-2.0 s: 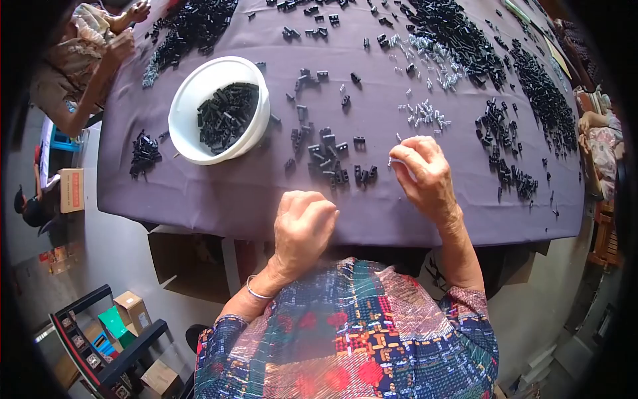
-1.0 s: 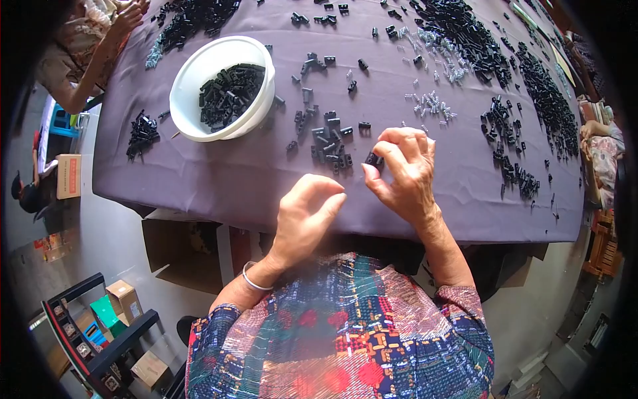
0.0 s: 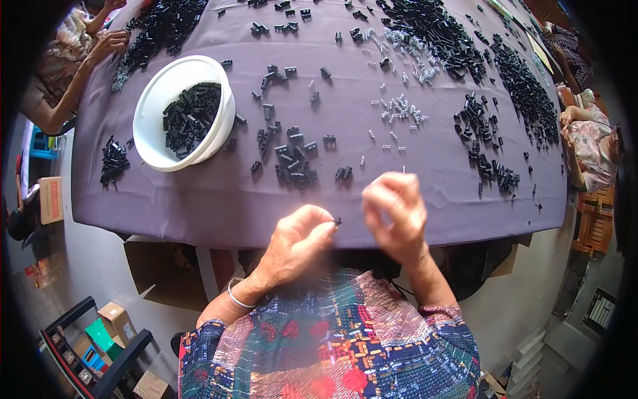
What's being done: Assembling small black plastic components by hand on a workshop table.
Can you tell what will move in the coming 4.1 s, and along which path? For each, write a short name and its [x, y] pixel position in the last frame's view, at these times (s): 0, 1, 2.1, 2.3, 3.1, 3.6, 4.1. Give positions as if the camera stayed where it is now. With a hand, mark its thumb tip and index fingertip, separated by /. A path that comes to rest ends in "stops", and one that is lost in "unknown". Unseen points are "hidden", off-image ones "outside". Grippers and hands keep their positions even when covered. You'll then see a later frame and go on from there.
right hand: [369, 203]/[368, 193] [350, 220]/[347, 214] [350, 222]/[346, 205] [342, 230]/[335, 216] [335, 149]/[331, 141] [295, 125]/[286, 116] [334, 157]/[331, 147]

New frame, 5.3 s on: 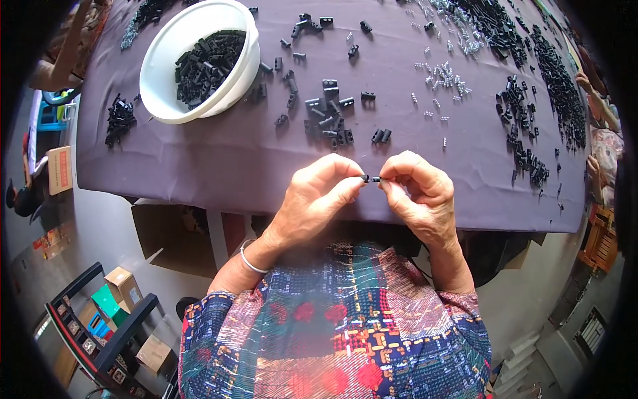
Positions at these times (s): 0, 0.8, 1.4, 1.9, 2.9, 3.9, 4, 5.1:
black plastic cord-lock housing: [365, 178] [363, 180] [365, 171] [371, 170] [375, 171] [375, 175] [378, 178] hidden
left hand: [359, 183]/[360, 177] [359, 188]/[357, 178] [358, 178]/[360, 171] [356, 169]/[366, 168] [365, 172]/[369, 173] [363, 170]/[369, 173] [367, 171]/[371, 174] [258, 119]/[244, 89]
right hand: [383, 188]/[383, 174] [377, 187]/[376, 176] [374, 177]/[374, 160] [364, 187]/[377, 160] [361, 187]/[381, 158] [369, 180]/[386, 170] [370, 180]/[386, 169] [378, 182]/[378, 155]

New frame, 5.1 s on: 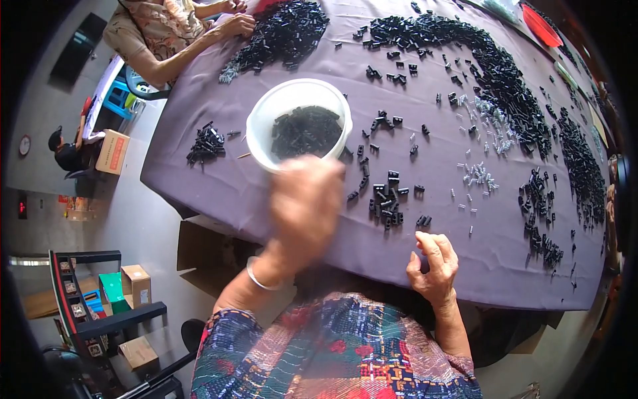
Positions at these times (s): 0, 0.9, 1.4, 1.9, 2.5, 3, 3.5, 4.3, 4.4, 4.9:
small bunch of black plastic parts: [384, 121] [384, 121] [384, 121] [384, 121] [384, 121] [384, 121] [384, 121] [421, 176] [422, 182] hidden
left hand: [340, 189]/[338, 164] [434, 201]/[416, 155] [370, 213]/[338, 173] [381, 230]/[375, 191] [372, 220]/[382, 206] [375, 240]/[378, 214] [377, 224]/[386, 197] unknown
right hand: [415, 256]/[419, 235] [412, 255]/[414, 241] [411, 254]/[413, 240] [410, 255]/[413, 241] [411, 232]/[416, 215] [403, 193]/[402, 180] [397, 160]/[395, 146] [418, 200]/[413, 182] [422, 209]/[415, 191] [387, 157]/[376, 141]

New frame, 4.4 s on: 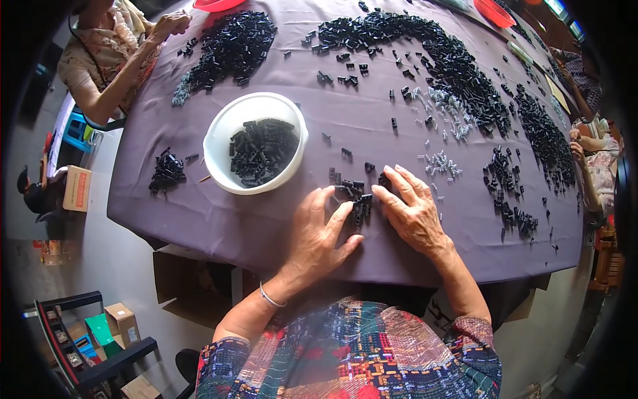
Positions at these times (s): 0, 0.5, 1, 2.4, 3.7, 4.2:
black plastic cord-lock housing: hidden [379, 225] [379, 225] [379, 225] [379, 229] [376, 252]
small metal spring: hidden hidden hidden hidden [406, 233] [389, 252]
left hand: [352, 239]/[349, 203] [353, 238]/[346, 202] [352, 237]/[344, 201] [349, 239]/[343, 203] [371, 235]/[376, 226] [372, 259]/[371, 244]
right hand: [387, 206]/[378, 190] [345, 160]/[332, 146] [407, 186]/[402, 174] [390, 183]/[391, 179] [409, 240]/[412, 231] [397, 256]/[398, 248]

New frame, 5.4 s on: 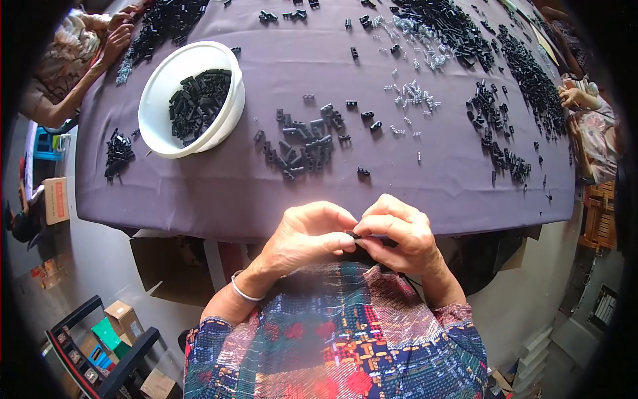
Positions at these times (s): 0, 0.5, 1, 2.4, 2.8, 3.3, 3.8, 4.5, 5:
black plastic cord-lock housing: [355, 236] [349, 220] [352, 214] [358, 202] [357, 198] [354, 194] [357, 190] [362, 193] [363, 192]
black plastic plunger: [345, 138] [345, 138] hidden [365, 198] [363, 196] [357, 192] hidden hidden hidden
left hand: [348, 238]/[352, 225] [343, 223]/[348, 217] [343, 216]/[347, 209] [352, 209]/[354, 200] [351, 204]/[354, 196] [350, 199]/[352, 193] [343, 193]/[351, 190] [356, 196]/[361, 193] [356, 197]/[358, 196]
right hand: [361, 238]/[358, 226] [372, 209]/[369, 195] [353, 145]/[345, 135] [370, 203]/[374, 193] [367, 200]/[372, 193] [361, 201]/[364, 190] [354, 207]/[360, 182] [356, 206]/[363, 187] [354, 209]/[365, 185]

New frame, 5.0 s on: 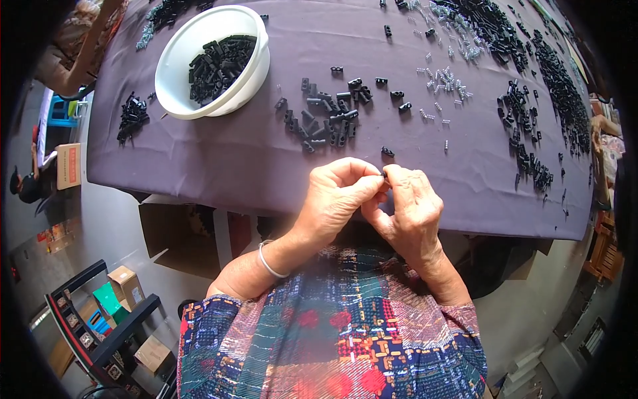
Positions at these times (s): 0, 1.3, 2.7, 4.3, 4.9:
black plastic cord-lock housing: [385, 176] [372, 183] hidden hidden hidden
black plastic cord-lock housing: [388, 152] [388, 152] [391, 154] [385, 184] [372, 191]
small metal spring: [446, 145] [446, 145] [428, 151] hidden hidden
left hand: [377, 180]/[379, 179] [360, 190]/[365, 183] [383, 163]/[388, 147] [370, 184]/[375, 173] [366, 192]/[374, 190]
right hand: [372, 192]/[388, 167] [391, 195]/[399, 172] [428, 158]/[434, 155] [397, 196]/[399, 181] [385, 191]/[381, 179]

